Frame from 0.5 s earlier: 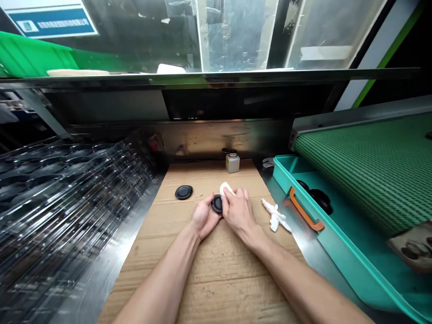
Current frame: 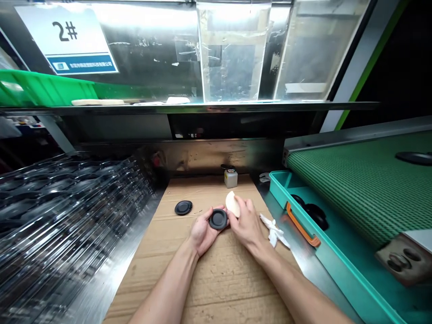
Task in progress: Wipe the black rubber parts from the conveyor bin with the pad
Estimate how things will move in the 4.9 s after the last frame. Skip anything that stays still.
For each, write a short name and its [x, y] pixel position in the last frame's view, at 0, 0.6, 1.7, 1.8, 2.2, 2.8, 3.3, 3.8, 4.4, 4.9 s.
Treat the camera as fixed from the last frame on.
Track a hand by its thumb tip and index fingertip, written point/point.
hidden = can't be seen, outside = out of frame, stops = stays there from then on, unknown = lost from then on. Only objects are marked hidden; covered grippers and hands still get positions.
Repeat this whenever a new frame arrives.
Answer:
black round rubber cap: [218, 219] [216, 218] [214, 222] [219, 218] [216, 221] [209, 211] [220, 212] [223, 210] [177, 198] [180, 205]
cream half-round wiping pad: [232, 203] [226, 222] [220, 214] [227, 207] [220, 210] [231, 215] [234, 216] [233, 209] stops
left hand: [215, 206]/[222, 205] [215, 206]/[224, 205] [218, 208]/[228, 207] [218, 208]/[227, 207] [219, 208]/[227, 206] [201, 204]/[211, 198] [227, 216]/[213, 191] [227, 210]/[224, 198] [182, 197]/[178, 190] [189, 200]/[186, 199]
right hand: [233, 213]/[233, 198] [226, 217]/[222, 214] [224, 215]/[225, 211] [226, 214]/[226, 212] [224, 213]/[225, 208] [235, 214]/[235, 211] [236, 212]/[236, 209] [239, 206]/[236, 202] [237, 210]/[235, 207] [237, 209]/[235, 206]

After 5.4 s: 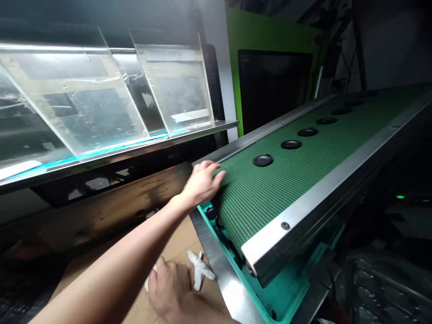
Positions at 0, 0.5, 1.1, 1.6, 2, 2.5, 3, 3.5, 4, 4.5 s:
black round rubber cap: [263, 160] [212, 173] [123, 297] [128, 298] [133, 300] [128, 301] [126, 313] [126, 309] [132, 301] [119, 301]
cream half-round wiping pad: [149, 281] [140, 290] [128, 304] [129, 305] [147, 271] [132, 322] [130, 303] [129, 301] [145, 274] [162, 268]
left hand: [225, 173]/[224, 167] [218, 167]/[213, 168] [116, 294]/[129, 273] [121, 295]/[139, 277] [122, 293]/[135, 280] [123, 294]/[136, 281] [125, 293]/[140, 279] [125, 295]/[138, 282] [122, 296]/[135, 282] [101, 305]/[122, 285]
right hand: [154, 274]/[157, 271] [157, 269]/[159, 267] [131, 294]/[138, 272] [132, 289]/[144, 266] [147, 272]/[152, 257] [129, 311]/[129, 310] [135, 291]/[137, 277] [134, 293]/[139, 275] [145, 279]/[151, 265] [160, 266]/[166, 257]

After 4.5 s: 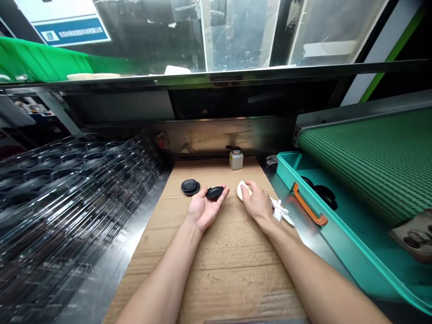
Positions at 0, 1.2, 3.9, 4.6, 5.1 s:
black round rubber cap: [215, 193] [235, 209] hidden [175, 232] [175, 232]
black round rubber cap: hidden hidden [254, 183] [227, 196] [221, 199]
left hand: [206, 187]/[218, 184] [234, 195]/[230, 187] [282, 167]/[285, 170] [222, 185]/[231, 185] [223, 186]/[223, 184]

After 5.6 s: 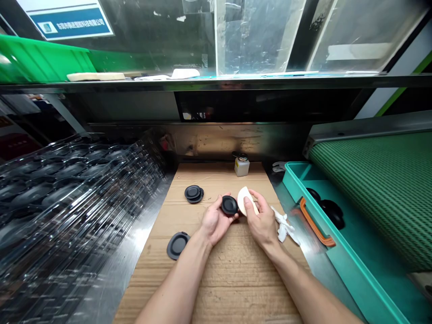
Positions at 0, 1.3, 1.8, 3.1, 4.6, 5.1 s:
cream half-round wiping pad: [246, 201] [237, 208] [248, 201] [241, 202] [250, 202] [239, 213]
left hand: [225, 197]/[231, 195] [229, 197]/[229, 186] [223, 195]/[228, 189] [231, 199]/[236, 191] [209, 196]/[224, 193] [216, 198]/[221, 196]
right hand: [248, 201]/[249, 192] [238, 203]/[236, 195] [249, 195]/[247, 189] [238, 203]/[240, 190] [254, 198]/[254, 190] [248, 199]/[246, 202]

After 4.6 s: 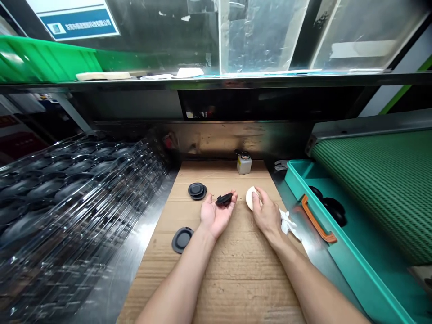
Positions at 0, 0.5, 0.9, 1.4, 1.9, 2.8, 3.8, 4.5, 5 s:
black round rubber cap: [224, 200] [224, 198] [223, 199] [238, 211] [244, 216] hidden [227, 203] [230, 200] [231, 203]
cream half-round wiping pad: [252, 198] [242, 208] [262, 225] stops
white twisted cloth: [288, 223] [288, 223] [283, 232] [259, 221] [258, 236] [256, 239] [266, 205] [270, 211] [259, 163]
left hand: [211, 193]/[227, 190] [219, 194]/[223, 192] [220, 188]/[228, 189] [234, 194]/[244, 204] [240, 200]/[248, 222] [245, 206]/[250, 219] [221, 195]/[230, 194] [222, 190]/[235, 196] [223, 189]/[237, 198]
right hand: [256, 195]/[256, 188] [250, 196]/[248, 199] [275, 210]/[275, 210] [252, 204]/[251, 210] [250, 211]/[251, 217] [250, 212]/[250, 217] [265, 190]/[264, 190] [261, 194]/[262, 194] [250, 152]/[250, 155]

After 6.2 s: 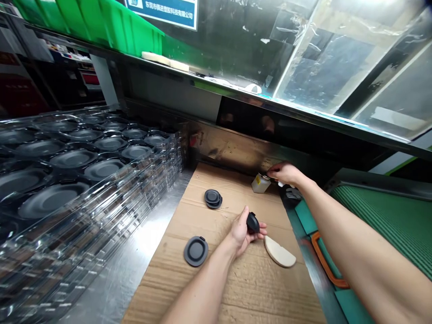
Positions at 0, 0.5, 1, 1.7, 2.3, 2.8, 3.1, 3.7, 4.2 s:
black round rubber cap: [252, 222] [254, 225] [260, 230] [269, 237] [270, 236] [247, 222] [247, 222] [258, 234] [263, 239]
white twisted cloth: [279, 183] [275, 239] [272, 249] [274, 257] [274, 252] [273, 245] [274, 246] [270, 251] [278, 260]
right hand: [268, 173]/[268, 175] [268, 215]/[265, 212] [270, 227]/[265, 230] [273, 230]/[271, 236] [271, 229]/[269, 235] [272, 225]/[270, 228] [271, 224]/[268, 227] [267, 229]/[264, 232] [270, 235]/[267, 241]

